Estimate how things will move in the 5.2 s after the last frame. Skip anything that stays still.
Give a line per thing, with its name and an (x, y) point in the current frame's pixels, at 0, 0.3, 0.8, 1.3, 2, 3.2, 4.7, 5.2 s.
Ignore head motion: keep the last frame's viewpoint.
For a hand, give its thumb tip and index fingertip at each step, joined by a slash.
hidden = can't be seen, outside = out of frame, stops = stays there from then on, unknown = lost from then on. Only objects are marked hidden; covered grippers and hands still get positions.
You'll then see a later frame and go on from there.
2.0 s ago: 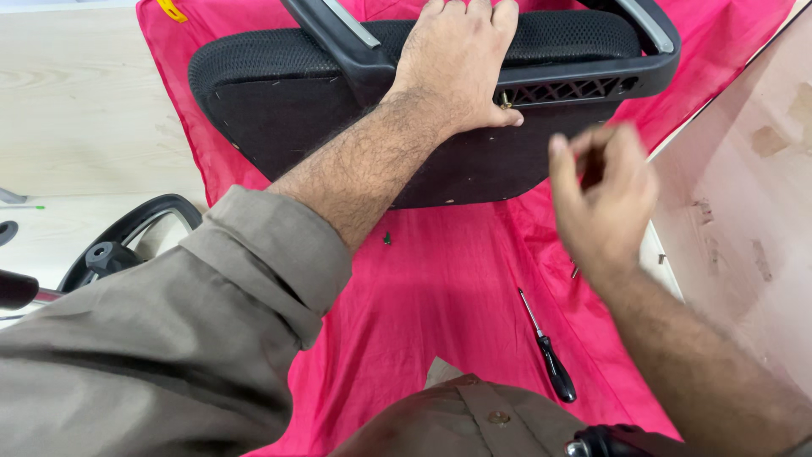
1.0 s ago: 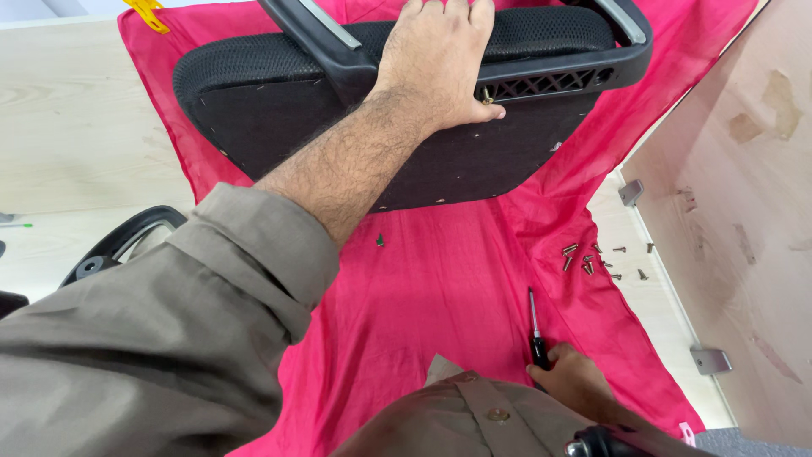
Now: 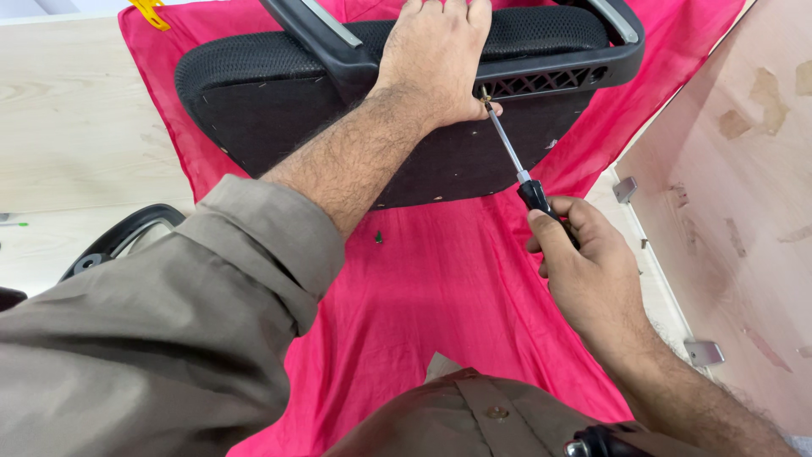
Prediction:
black-handled screwdriver: (532, 192) (525, 190) (522, 197) (516, 199) (518, 193) (527, 193) (520, 190) (513, 194)
left hand: (495, 116)/(465, 10) (495, 118)/(466, 19) (497, 120)/(465, 20) (497, 118)/(467, 3) (497, 120)/(465, 12) (498, 122)/(467, 30) stops
right hand: (536, 217)/(531, 216) (529, 214)/(522, 219) (528, 211)/(517, 224) (532, 206)/(518, 223) (521, 209)/(524, 220) (524, 210)/(533, 222) (518, 213)/(526, 224) (501, 231)/(512, 240)

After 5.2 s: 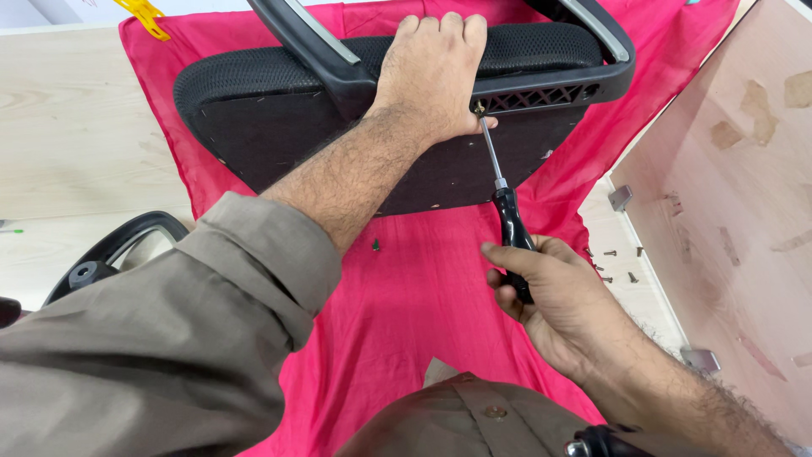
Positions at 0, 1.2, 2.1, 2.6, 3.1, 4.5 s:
right hand: (496, 239)/(507, 247) (518, 233)/(528, 244) (520, 237)/(525, 250) (514, 243)/(525, 248) (528, 222)/(525, 239) (520, 228)/(524, 242)

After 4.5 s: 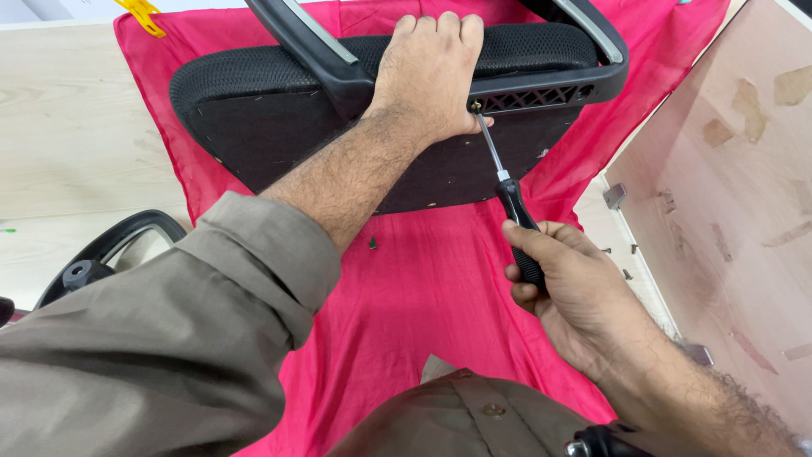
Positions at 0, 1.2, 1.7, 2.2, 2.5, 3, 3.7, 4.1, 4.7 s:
right hand: (517, 226)/(521, 240) (529, 220)/(528, 236) (523, 222)/(528, 232) (520, 230)/(524, 233) (541, 207)/(524, 226) (541, 212)/(526, 232) (547, 212)/(530, 234) (519, 225)/(524, 226) (528, 220)/(532, 230)

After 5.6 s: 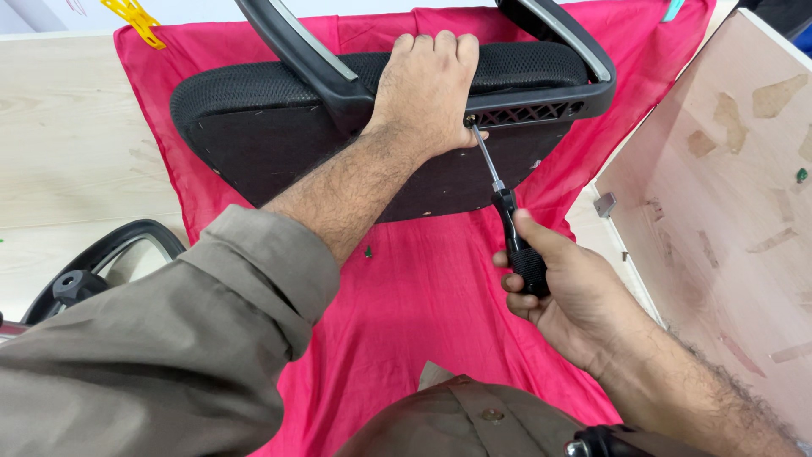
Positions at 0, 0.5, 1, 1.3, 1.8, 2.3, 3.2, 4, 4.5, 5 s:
right hand: (522, 227)/(514, 246) (540, 215)/(521, 243) (524, 229)/(528, 237) (527, 225)/(514, 243) (523, 231)/(519, 239) (506, 241)/(514, 251) (535, 218)/(528, 236) (521, 204)/(514, 221) (497, 218)/(512, 232) (503, 207)/(487, 225)

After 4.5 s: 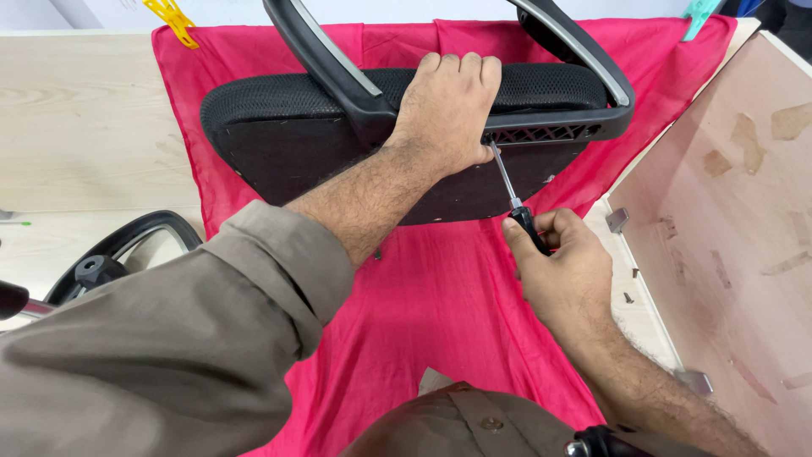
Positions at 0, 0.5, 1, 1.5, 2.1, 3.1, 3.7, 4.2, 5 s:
black-handled screwdriver: (523, 220) (510, 227) (533, 217) (616, 348) (612, 363) (602, 335) stops
black chair seat with attached armrest: (412, 141) (415, 141) (410, 141) (417, 139) (418, 138) (419, 141) (427, 143) (453, 142) (468, 221)
brass-colored screw: (488, 136) (490, 138) (488, 137) (495, 133) hidden (489, 143) (539, 95) (590, 46) (645, 185)
left hand: (487, 158)/(479, 70) (489, 160)/(479, 75) (486, 157)/(477, 72) (494, 151)/(484, 61) (493, 151)/(483, 60) (488, 178)/(475, 92) (299, 163)/(247, 113) (194, 188)/(144, 228) (315, 235)/(334, 242)
right hand: (510, 227)/(524, 242) (515, 217)/(499, 234) (546, 202)/(512, 228) (603, 355)/(618, 359) (594, 359)/(634, 359) (511, 162)/(504, 75) (504, 168)/(488, 87) (567, 99)/(583, 43) (654, 156)/(617, 185)

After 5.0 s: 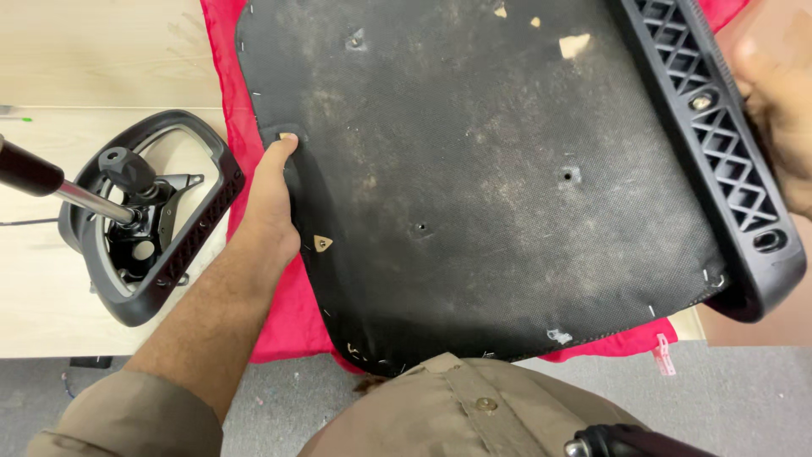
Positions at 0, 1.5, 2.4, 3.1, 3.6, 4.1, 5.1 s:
black chair seat with attached armrest: (472, 133) (457, 192) (477, 112) (470, 63) (533, 81) (537, 90) (497, 94)
brass-colored screw: (702, 102) hidden (591, 252) hidden hidden hidden hidden
left hand: (291, 135)/(318, 146) (335, 132)/(321, 149) unknown
right hand: (723, 64)/(663, 103) (583, 202)/(588, 218) (587, 215)/(568, 207) (456, 212)/(457, 209) (463, 224)/(466, 213) (564, 87)/outside (557, 87)/outside

